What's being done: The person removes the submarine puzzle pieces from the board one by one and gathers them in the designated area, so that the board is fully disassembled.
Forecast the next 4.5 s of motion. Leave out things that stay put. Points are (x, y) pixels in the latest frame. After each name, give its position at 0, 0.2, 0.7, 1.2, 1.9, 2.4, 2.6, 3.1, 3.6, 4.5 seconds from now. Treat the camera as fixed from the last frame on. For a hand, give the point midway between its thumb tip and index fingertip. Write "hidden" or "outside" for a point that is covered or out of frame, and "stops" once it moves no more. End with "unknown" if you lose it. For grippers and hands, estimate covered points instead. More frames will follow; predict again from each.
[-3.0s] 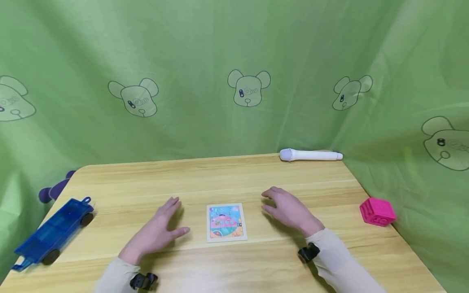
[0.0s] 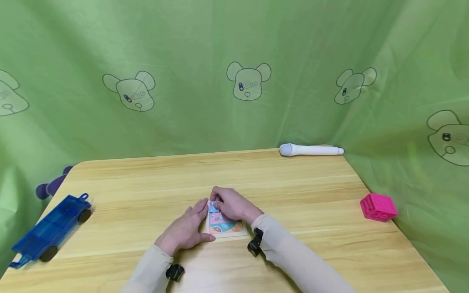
blue and purple corner puzzle piece: (213, 206) (215, 207) (244, 193) (259, 183) stops
right hand: (225, 201) (227, 200) (255, 187) (270, 178) (271, 177) (246, 189) (237, 196) (231, 206) stops

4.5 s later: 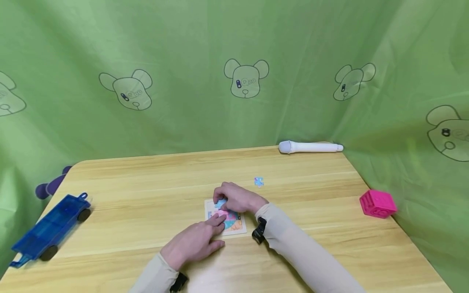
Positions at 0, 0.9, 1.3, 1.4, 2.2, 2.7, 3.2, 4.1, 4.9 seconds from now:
blue edge puzzle piece: (221, 203) (222, 203) (221, 204) (221, 204) (251, 188) (277, 181) stops
right hand: (230, 205) (232, 200) (232, 200) (232, 200) (262, 185) (287, 177) (290, 176) (284, 173) (242, 201)

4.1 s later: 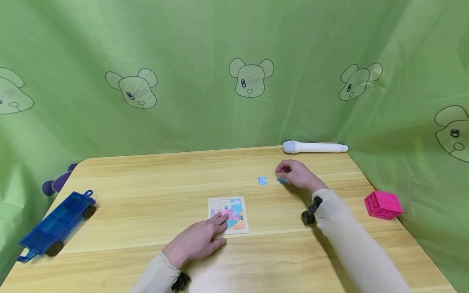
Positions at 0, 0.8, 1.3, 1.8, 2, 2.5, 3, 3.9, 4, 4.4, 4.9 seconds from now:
light blue corner puzzle piece: (236, 203) (236, 203) (236, 205) (235, 204) (235, 204) (236, 203) (235, 201) (268, 188) (276, 186) (302, 182) (307, 182)
right hand: (288, 173) (246, 200) (244, 206) (242, 203) (243, 204) (244, 206) (243, 201) (277, 181) (285, 179) (311, 175) (316, 176)

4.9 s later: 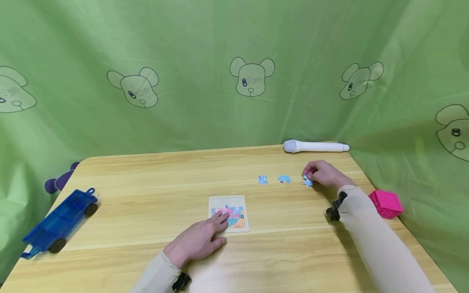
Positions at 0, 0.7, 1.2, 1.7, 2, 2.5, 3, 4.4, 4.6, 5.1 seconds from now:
pink and blue edge puzzle piece: (215, 212) (215, 212) (215, 212) (215, 212) (215, 212) (215, 212) (216, 215) (216, 214) (216, 214) (236, 204)
right hand: (317, 176) (312, 171) (271, 181) (242, 201) (233, 205) (233, 207) (230, 210) (229, 208) (230, 208) (249, 199)

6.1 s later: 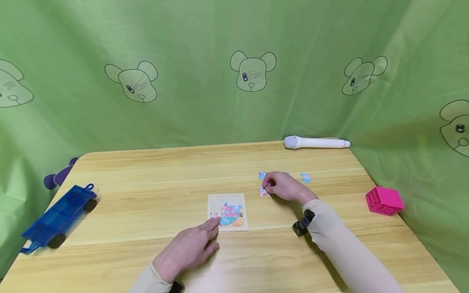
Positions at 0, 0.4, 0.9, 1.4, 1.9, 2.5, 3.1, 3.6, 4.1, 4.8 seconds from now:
pink four-tab puzzle piece: (226, 212) (226, 212) (226, 212) (225, 211) (226, 209) (226, 208) (227, 208) (237, 206) (261, 203) (286, 198)
right hand: (277, 188) (272, 188) (247, 201) (236, 205) (235, 207) (235, 202) (237, 200) (248, 199) (272, 196) (297, 190)

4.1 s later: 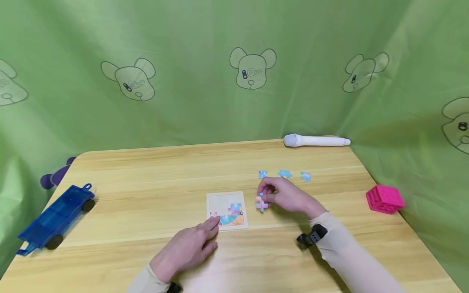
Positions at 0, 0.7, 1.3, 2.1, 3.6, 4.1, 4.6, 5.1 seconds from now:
pink four-tab puzzle piece: (262, 203) (286, 197) (286, 192) hidden (287, 194) (287, 194) (287, 194) hidden
pink and turquoise edge puzzle piece: (236, 209) (236, 209) (236, 209) (236, 209) (233, 209) (235, 208) (236, 205) (257, 197)
right hand: (272, 195) (297, 189) (297, 186) (267, 198) (244, 208) (245, 206) (248, 202) (269, 195)

